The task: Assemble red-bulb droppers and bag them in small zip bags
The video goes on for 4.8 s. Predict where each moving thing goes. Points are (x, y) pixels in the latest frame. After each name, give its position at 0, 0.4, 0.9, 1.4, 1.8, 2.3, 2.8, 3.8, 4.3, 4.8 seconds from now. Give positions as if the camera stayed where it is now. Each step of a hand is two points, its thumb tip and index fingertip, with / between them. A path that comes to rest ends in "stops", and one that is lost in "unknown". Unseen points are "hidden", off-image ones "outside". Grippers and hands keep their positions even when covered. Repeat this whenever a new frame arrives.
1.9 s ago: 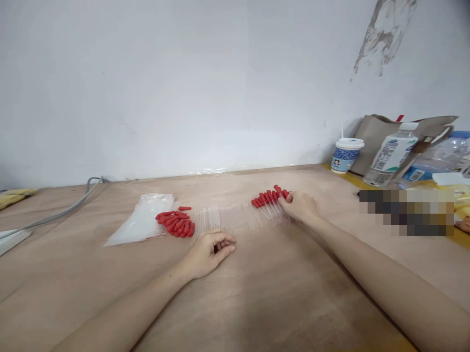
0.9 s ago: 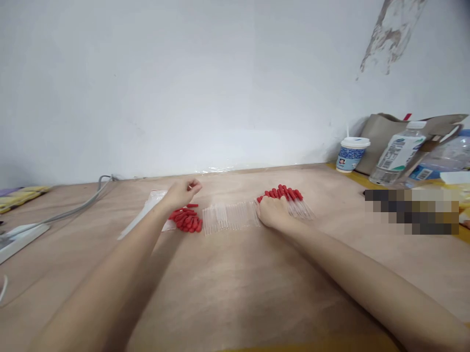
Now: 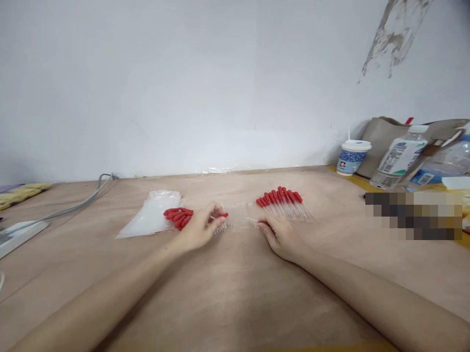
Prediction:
red rubber bulb: (223, 214) (230, 231) (232, 237) (230, 236) (229, 238) (230, 239) (236, 231) hidden hidden hidden
clear glass dropper tube: (255, 222) (248, 230) (245, 236) (246, 234) (246, 237) (246, 237) (252, 233) hidden hidden hidden
left hand: (224, 215)/(224, 214) (234, 235)/(236, 235) (236, 238)/(240, 240) (237, 240)/(241, 237) (237, 241)/(239, 239) (237, 242)/(241, 239) (232, 239)/(235, 222) (232, 238)/(235, 240) (205, 207)/(205, 210) (183, 210)/(178, 209)
right hand: (263, 225)/(259, 228) (258, 234)/(252, 233) (253, 236)/(248, 241) (255, 237)/(247, 236) (254, 235)/(251, 240) (250, 238)/(252, 244) (259, 231)/(262, 241) (267, 206)/(272, 213) (255, 210)/(258, 216) (266, 220)/(262, 215)

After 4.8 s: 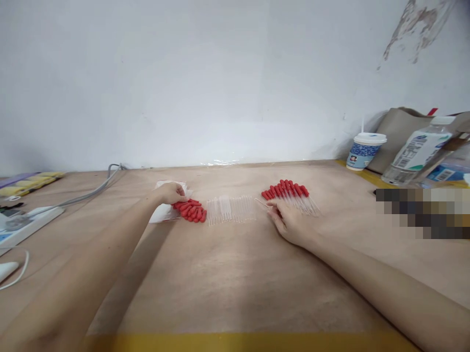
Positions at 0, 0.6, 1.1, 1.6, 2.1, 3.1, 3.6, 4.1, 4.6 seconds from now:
red rubber bulb: (181, 202) (208, 189) (234, 219) (237, 227) (235, 226) (234, 229) (237, 225) (287, 183) hidden
clear glass dropper tube: (264, 204) (262, 207) (251, 218) (249, 225) (250, 224) (250, 229) (252, 226) hidden hidden
left hand: (189, 200)/(184, 200) (208, 192)/(207, 192) (238, 223)/(239, 222) (241, 229)/(243, 229) (241, 231)/(243, 226) (243, 234)/(245, 229) (240, 229)/(242, 218) (238, 229)/(239, 224) (239, 229)/(240, 226)
right hand: (271, 211)/(267, 207) (270, 212)/(266, 213) (258, 222)/(257, 224) (255, 225)/(253, 230) (257, 226)/(258, 229) (253, 230)/(251, 234) (255, 225)/(258, 231) (281, 192)/(284, 201) (260, 203)/(266, 209)

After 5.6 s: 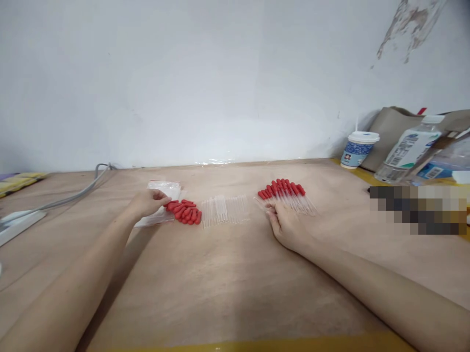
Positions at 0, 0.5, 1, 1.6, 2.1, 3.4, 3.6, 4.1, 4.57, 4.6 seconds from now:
red rubber bulb: (168, 204) (167, 194) (240, 223) (235, 226) (234, 226) (232, 229) (233, 231) (235, 236) (251, 194) (255, 189)
clear glass dropper tube: (261, 205) (257, 208) (256, 217) (254, 219) (248, 226) (248, 228) (248, 230) (248, 234) (259, 207) (262, 203)
left hand: (171, 200)/(166, 204) (167, 192)/(161, 196) (234, 219)/(230, 222) (238, 228)/(240, 229) (238, 228)/(239, 231) (239, 233)/(242, 229) (240, 234)/(243, 229) (240, 239)/(245, 235) (235, 227)/(234, 214) (236, 229)/(236, 219)
right hand: (270, 212)/(265, 208) (266, 215)/(259, 211) (263, 218)/(262, 220) (261, 223)/(254, 222) (256, 229)/(248, 230) (255, 229)/(253, 232) (253, 230)/(251, 233) (250, 233)/(249, 242) (262, 209)/(260, 214) (264, 205)/(263, 211)

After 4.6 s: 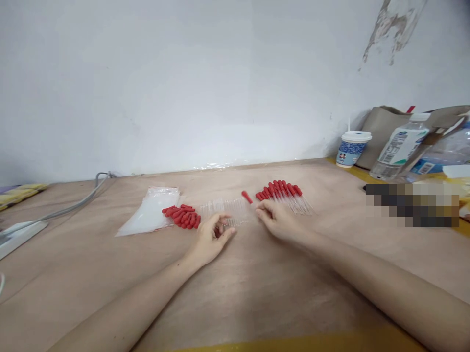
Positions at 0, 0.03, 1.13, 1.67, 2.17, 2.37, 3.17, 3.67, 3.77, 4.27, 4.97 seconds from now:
red rubber bulb: hidden hidden hidden hidden hidden hidden (162, 201) (231, 236) (229, 237) (230, 227) (233, 236)
clear glass dropper tube: hidden hidden hidden hidden (250, 211) (247, 202) (250, 219) (256, 217) (256, 218) (249, 226) (247, 234)
left hand: (234, 229)/(232, 217) (235, 231)/(234, 222) (238, 237)/(241, 240) (238, 237)/(241, 241) (239, 238)/(242, 240) (218, 214)/(216, 216) (164, 199)/(158, 204) (232, 237)/(237, 237) (234, 241)/(236, 237) (234, 230)/(235, 230) (238, 238)/(241, 241)
right hand: (259, 211)/(257, 216) (262, 207)/(260, 213) (264, 196)/(271, 203) (252, 203)/(257, 208) (254, 208)/(256, 209) (253, 205)/(254, 206) (265, 224)/(254, 220) (264, 218)/(261, 220) (263, 219)/(261, 221) (257, 228)/(252, 228) (254, 235)/(252, 240)

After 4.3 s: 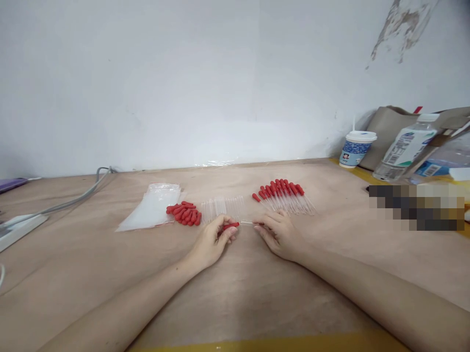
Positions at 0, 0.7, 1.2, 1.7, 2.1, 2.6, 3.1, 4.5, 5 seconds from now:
red rubber bulb: (231, 225) (234, 233) (230, 228) (231, 235) (231, 237) (233, 230) (265, 184) hidden hidden
clear glass dropper tube: (250, 224) (248, 232) (248, 227) (248, 234) (247, 236) (247, 234) (271, 195) hidden hidden
left hand: (235, 228)/(236, 228) (239, 235)/(242, 239) (237, 232)/(239, 229) (239, 238)/(240, 239) (239, 241)/(241, 241) (238, 234)/(239, 224) (236, 237)/(237, 233) (237, 235)/(240, 232) (168, 199)/(164, 203)
right hand: (259, 226)/(253, 226) (255, 234)/(254, 238) (258, 230)/(254, 231) (256, 233)/(252, 237) (251, 236)/(251, 242) (251, 234)/(255, 241) (271, 193)/(274, 202) (248, 203)/(253, 206) (254, 205)/(255, 203)

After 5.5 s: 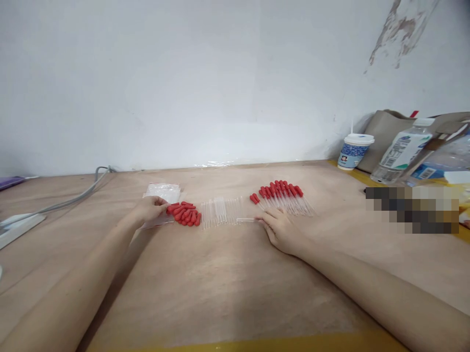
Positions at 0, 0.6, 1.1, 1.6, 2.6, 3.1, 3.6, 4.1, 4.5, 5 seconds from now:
red rubber bulb: (167, 207) (231, 231) (230, 226) (233, 231) (228, 231) (229, 231) (263, 187) hidden hidden hidden
clear glass dropper tube: (248, 220) (256, 213) (248, 225) (247, 231) (245, 230) (245, 230) (270, 199) hidden hidden hidden
left hand: (172, 206)/(167, 209) (227, 232)/(238, 229) (234, 228)/(236, 229) (235, 233)/(238, 234) (236, 236)/(238, 234) (236, 235)/(237, 230) (235, 235)/(236, 225) (235, 235)/(237, 232) (235, 236)/(238, 233) (230, 226)/(227, 231)
right hand: (263, 221)/(255, 221) (265, 216)/(258, 213) (256, 228)/(251, 229) (254, 230)/(246, 232) (253, 232)/(251, 236) (251, 231)/(248, 234) (270, 198)/(271, 208) (272, 195)/(277, 200) (252, 204)/(254, 208) (246, 207)/(247, 207)

